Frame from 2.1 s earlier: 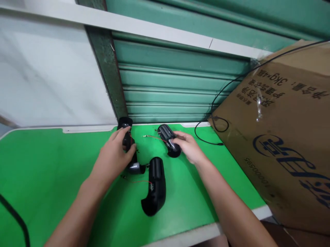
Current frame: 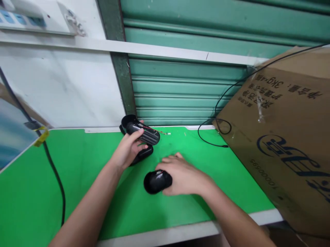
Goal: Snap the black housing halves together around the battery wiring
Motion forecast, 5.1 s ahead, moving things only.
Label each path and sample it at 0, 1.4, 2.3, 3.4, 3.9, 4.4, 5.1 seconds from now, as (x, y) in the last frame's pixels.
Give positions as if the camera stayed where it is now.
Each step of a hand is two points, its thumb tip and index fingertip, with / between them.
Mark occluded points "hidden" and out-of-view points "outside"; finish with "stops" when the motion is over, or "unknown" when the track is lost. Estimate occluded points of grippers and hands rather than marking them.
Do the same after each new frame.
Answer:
black plastic housing with wires: (140, 131) (165, 156) (161, 153) (161, 152) (163, 150) (167, 150) (168, 150)
black plastic housing with wires: (159, 181) (178, 146) stops
left hand: (147, 130)/(146, 122) (164, 143)/(170, 140) (160, 139)/(163, 133) (159, 143)/(162, 131) (162, 154)/(162, 131) (166, 145)/(166, 132) (167, 148)/(167, 135)
right hand: (165, 192)/(160, 176) (173, 135)/(179, 141) (166, 150)/(163, 137) (166, 149)/(160, 144) (168, 151)/(162, 152) (169, 148)/(169, 125) (167, 150)/(170, 130)

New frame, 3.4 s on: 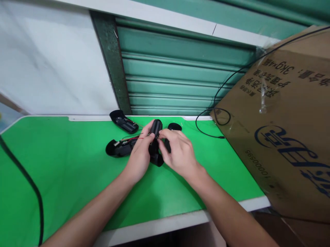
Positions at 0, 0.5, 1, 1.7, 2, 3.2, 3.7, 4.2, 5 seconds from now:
black plastic housing with wires: (156, 143) (158, 140) (162, 140) (163, 140) (164, 141) hidden hidden hidden hidden
black plastic housing with wires: (173, 134) (173, 134) (173, 134) (173, 134) (173, 134) (173, 134) (173, 134) (175, 137) (170, 165)
left hand: (154, 133)/(157, 120) (156, 145)/(158, 119) (161, 134)/(161, 120) (163, 138)/(163, 124) (162, 140)/(165, 124) (149, 129)/(156, 146) (167, 144)/(158, 133) (172, 145)/(165, 128) (158, 129)/(177, 158)
right hand: (162, 139)/(155, 133) (163, 141)/(157, 142) (164, 138)/(165, 113) (162, 141)/(166, 118) (162, 141)/(167, 119) unknown

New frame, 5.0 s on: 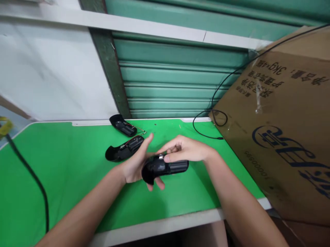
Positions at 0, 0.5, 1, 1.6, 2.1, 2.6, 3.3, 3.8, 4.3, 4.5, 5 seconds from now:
black plastic housing with wires: (164, 167) (161, 151) (159, 149) (153, 147) (154, 149) (157, 149) (157, 148) (157, 148) (157, 149) (157, 149) (156, 145)
left hand: (153, 133)/(173, 160) (165, 142)/(166, 137) (156, 135)/(165, 136) (148, 131)/(161, 134) (155, 142)/(159, 137) (156, 149)/(159, 143) (160, 152)/(162, 143) stops
right hand: (163, 158)/(157, 158) (165, 131)/(171, 135) (160, 134)/(162, 135) (158, 142)/(151, 142) (161, 146)/(154, 130) (163, 145)/(156, 129) (164, 145)/(157, 131) (163, 146)/(157, 133) (163, 146)/(157, 134) (163, 146)/(157, 135) (161, 145)/(153, 142)

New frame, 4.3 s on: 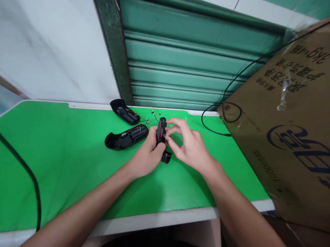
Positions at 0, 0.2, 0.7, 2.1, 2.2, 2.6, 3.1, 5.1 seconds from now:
black plastic housing with wires: (126, 138) (126, 138) (126, 138) (126, 138) (126, 138) (126, 138) (126, 138) (138, 143)
left hand: (165, 142)/(167, 132) (164, 142)/(167, 133) (164, 143)/(167, 132) (163, 135)/(167, 125) (162, 135)/(167, 126) (165, 137)/(169, 127) (165, 136)/(168, 125) (139, 138)/(133, 141)
right hand: (169, 137)/(164, 123) (169, 137)/(164, 124) (167, 136)/(158, 132) (165, 139)/(166, 111) (165, 139)/(166, 111) (165, 138)/(166, 113) (166, 133)/(163, 110) unknown

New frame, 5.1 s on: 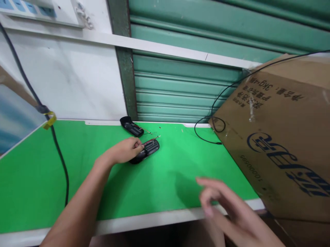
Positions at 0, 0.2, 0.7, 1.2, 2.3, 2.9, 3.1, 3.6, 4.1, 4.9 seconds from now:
black plastic housing with wires: (144, 151) (147, 146) (159, 145) (159, 147) (160, 147) (159, 147) (159, 147) (160, 146) (160, 144) (163, 146)
left hand: (145, 147)/(139, 150) (149, 141)/(146, 143) (162, 143)/(164, 142) (164, 139)/(164, 141) (160, 137)/(165, 137) (158, 137)/(164, 136) (158, 137)/(164, 137) (158, 137)/(165, 137) (158, 147)/(162, 138) (162, 144)/(164, 142)

